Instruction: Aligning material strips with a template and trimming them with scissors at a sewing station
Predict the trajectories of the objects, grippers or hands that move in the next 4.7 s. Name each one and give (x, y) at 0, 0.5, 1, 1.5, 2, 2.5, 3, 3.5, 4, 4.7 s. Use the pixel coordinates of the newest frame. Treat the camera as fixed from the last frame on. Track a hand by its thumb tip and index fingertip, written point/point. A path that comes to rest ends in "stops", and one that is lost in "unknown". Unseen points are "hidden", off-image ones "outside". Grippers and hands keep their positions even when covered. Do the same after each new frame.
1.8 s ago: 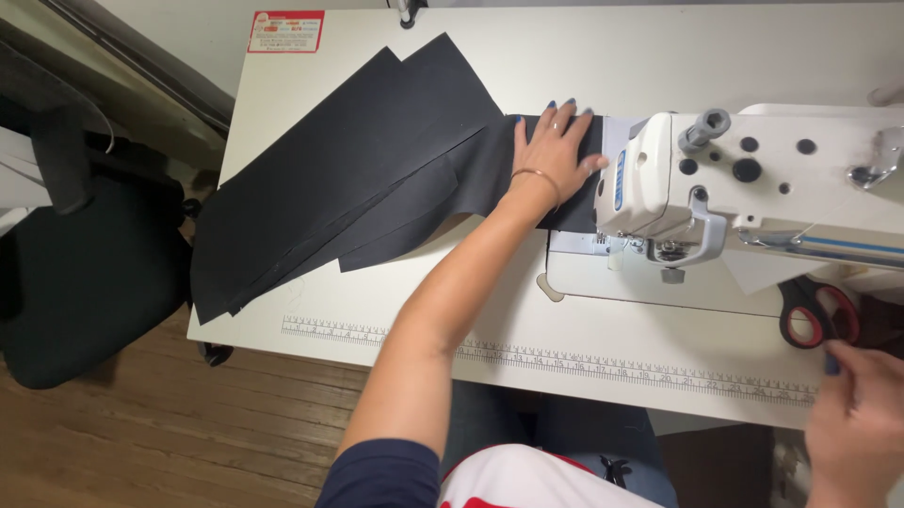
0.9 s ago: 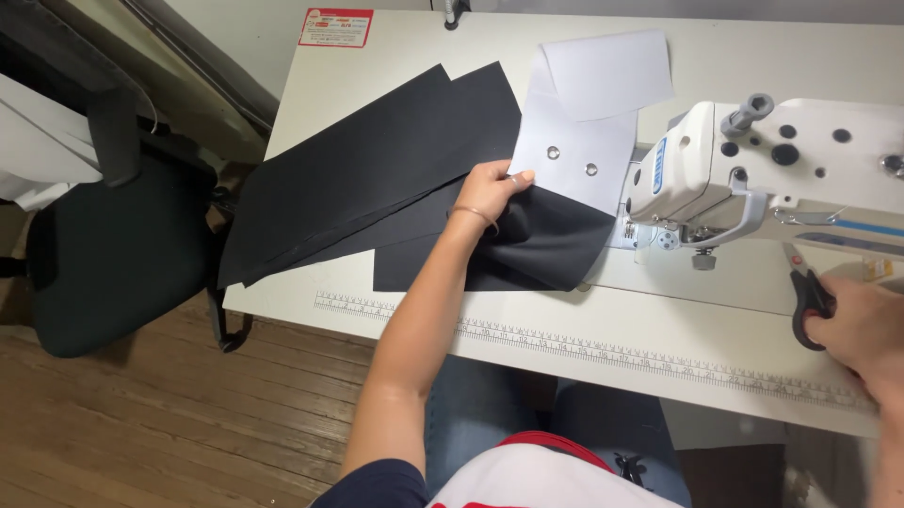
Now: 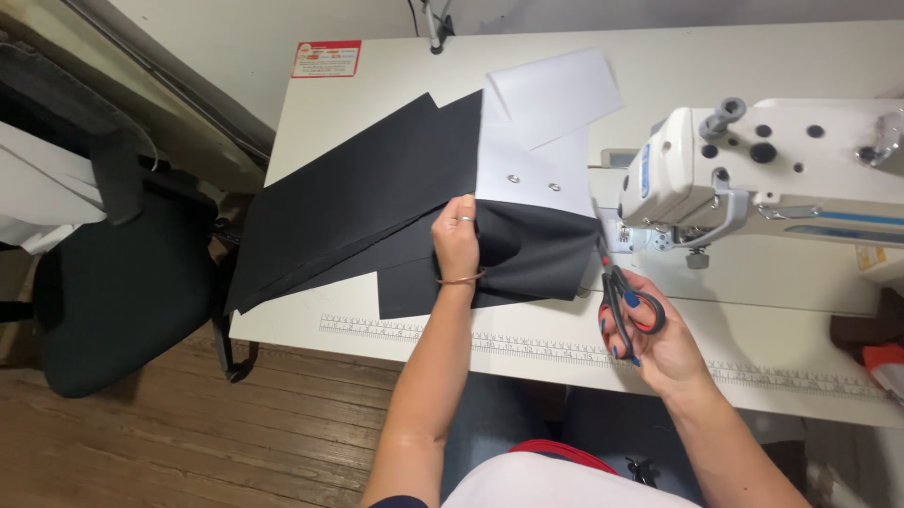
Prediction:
scissors with red and black handles: (614, 282) (620, 275) (616, 273) (547, 323) (565, 366) (750, 300) stops
joined black and white strip with eyelets: (534, 207) (543, 215) (540, 227) (538, 241) (542, 247) (521, 314) (506, 357) outside outside outside
left hand: (467, 202)/(479, 209) (468, 195)/(481, 207) (474, 213)/(479, 231) (463, 229)/(472, 247) (481, 235)/(472, 241) (466, 319)/(475, 242) (447, 391)/(456, 345) outside outside outside
right hand: (631, 300)/(618, 276) (632, 299)/(623, 273) (624, 300)/(620, 274) (579, 357)/(547, 322) (599, 406)/(566, 354) (764, 354)/(747, 330) (586, 328)/(562, 289) (481, 426)/(450, 406) (477, 445)/(452, 421) (570, 396)/(546, 380)

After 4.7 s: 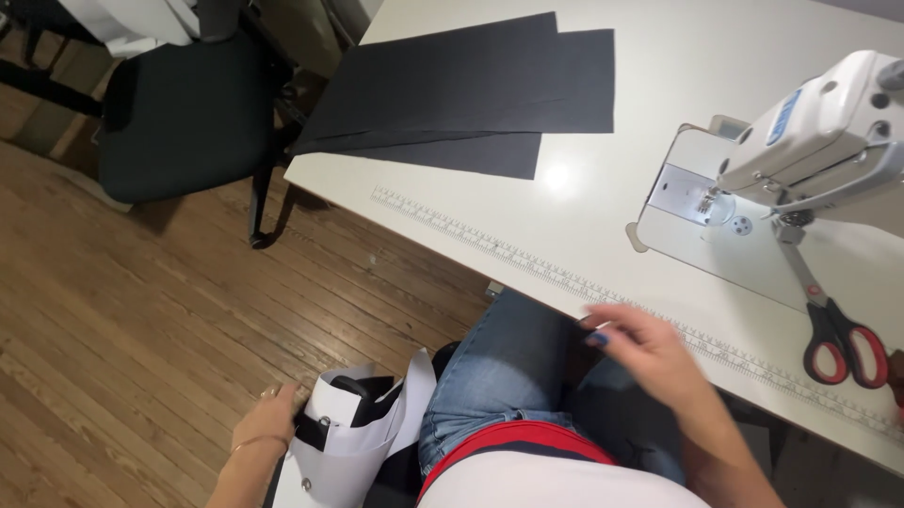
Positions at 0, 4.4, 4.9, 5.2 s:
stack of black strips: (459, 96) (459, 96) (482, 93) (520, 46)
black rectangular strip: hidden (616, 215) (636, 193) (636, 193)
left hand: (292, 411)/(305, 381) (606, 314)/(633, 289) (473, 119)/(451, 90) (512, 75)/(493, 43)

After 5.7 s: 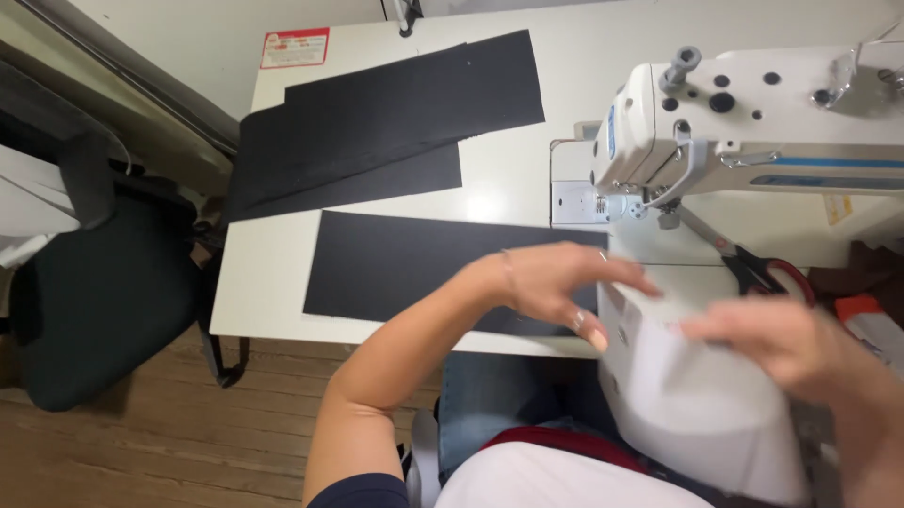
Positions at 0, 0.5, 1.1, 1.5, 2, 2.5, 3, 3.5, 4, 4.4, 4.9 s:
black rectangular strip: (452, 271) (450, 280) (448, 291) (578, 268) hidden hidden hidden hidden hidden (395, 243) (430, 295)
white strip with eyelets: (692, 388) (511, 283) (251, 210) (432, 265) (445, 272) (457, 276) (451, 289) (447, 301) (440, 301) (428, 278) (456, 346)
left hand: (597, 329)/(634, 284) (376, 224)/(386, 206) (406, 192)/(397, 189) (553, 237)/(553, 238) (573, 235)/(569, 222) (410, 243)/(394, 212) (353, 265)/(345, 226) (336, 272)/(337, 238) (338, 276)/(342, 237) (296, 232)/(298, 225) (283, 319)/(299, 298)
right hand: (725, 342)/(689, 332) (702, 302)/(691, 279) (577, 347)/(561, 311) (580, 347)/(572, 312) (598, 326)/(589, 295) (583, 331)/(576, 302) (578, 290)/(570, 267) (539, 279)/(537, 225) (559, 281)/(551, 247) (572, 265)/(557, 259) (597, 366)/(589, 323)

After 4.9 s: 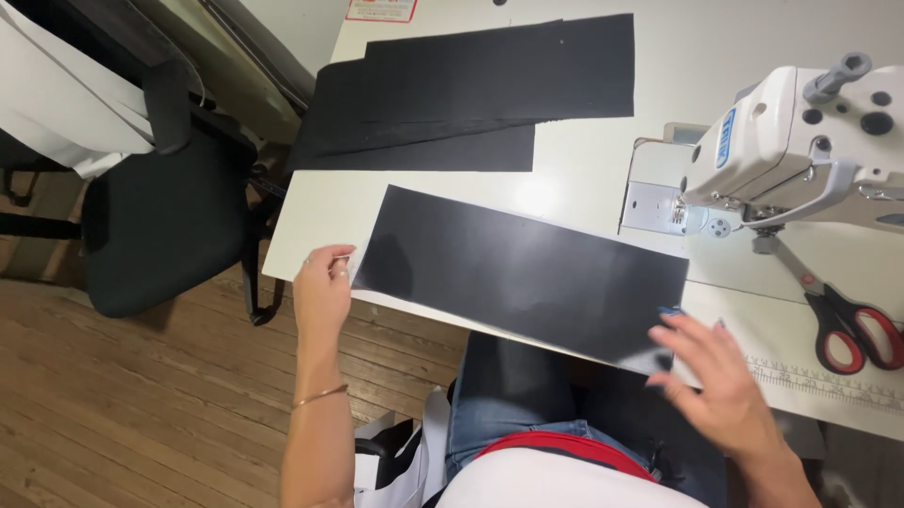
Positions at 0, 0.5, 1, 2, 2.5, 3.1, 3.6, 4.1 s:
black rectangular strip: (520, 277) (539, 283) (523, 270) stops
left hand: (342, 272)/(359, 255) (406, 263)/(378, 237) (388, 241)/(365, 255) (394, 246)/(364, 253) (396, 247)/(372, 251) (366, 245)/(362, 228) (363, 249)/(367, 231) (619, 340)/(642, 299)
right hand: (654, 381)/(654, 336) (657, 354)/(689, 298) (655, 339)/(671, 287) (672, 339)/(672, 310) (669, 334)/(666, 307) stops

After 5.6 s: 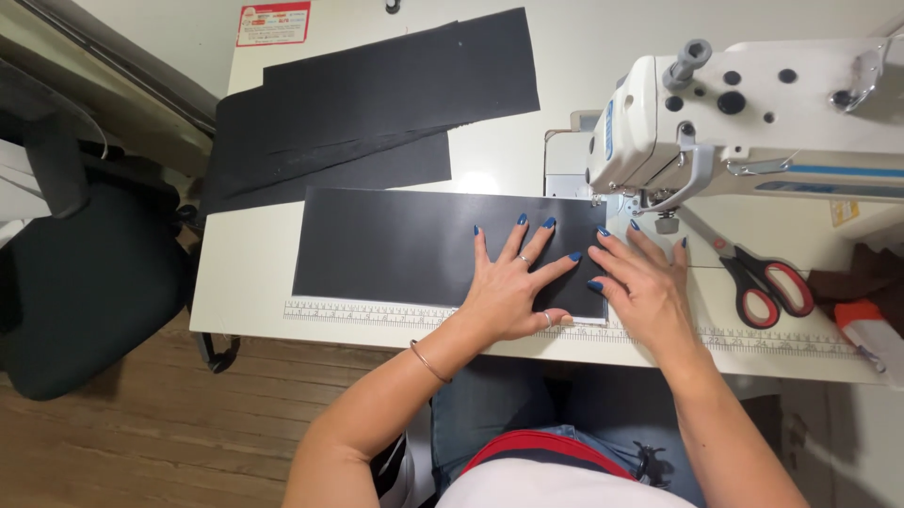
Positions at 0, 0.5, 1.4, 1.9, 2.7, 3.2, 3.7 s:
black rectangular strip: (452, 251) (454, 249) (454, 250) (456, 244) (453, 237) (451, 216) (454, 205)
left hand: (567, 316)/(572, 260) (552, 319)/(582, 283) (569, 291)/(570, 289) (574, 285)/(574, 282) (572, 273)/(573, 272) (567, 254)/(569, 253) (567, 240)/(571, 237)

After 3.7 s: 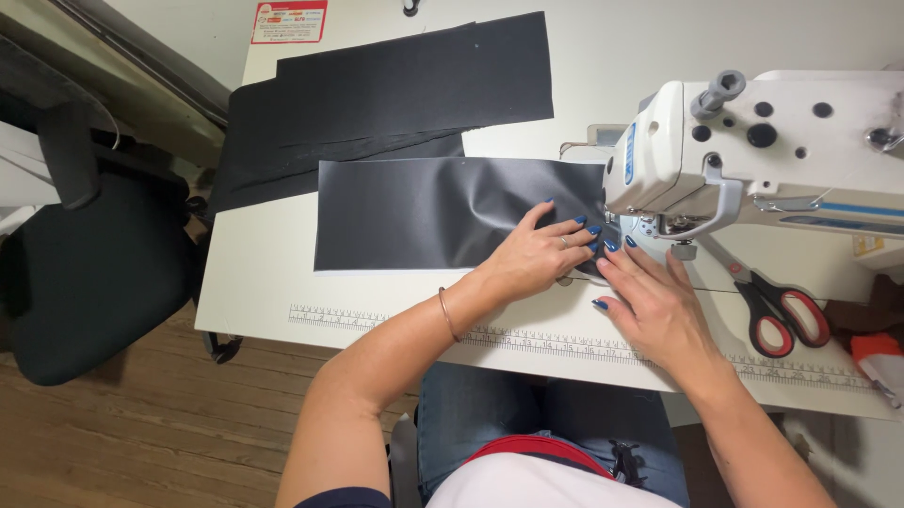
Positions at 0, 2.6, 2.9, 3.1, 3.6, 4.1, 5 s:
scissors with red and black handles: (751, 285) (751, 285) (751, 285) (751, 285) (758, 298) (602, 350) (757, 323)
black rectangular strip: (468, 214) (468, 156) (466, 158) (467, 155) (450, 150) (440, 147) (437, 254)
left hand: (582, 256)/(586, 253) (571, 199)/(570, 206) (566, 207)/(569, 211) (571, 200)/(573, 204) (560, 180)/(552, 181) (544, 168)/(542, 163) (513, 338)/(510, 336)

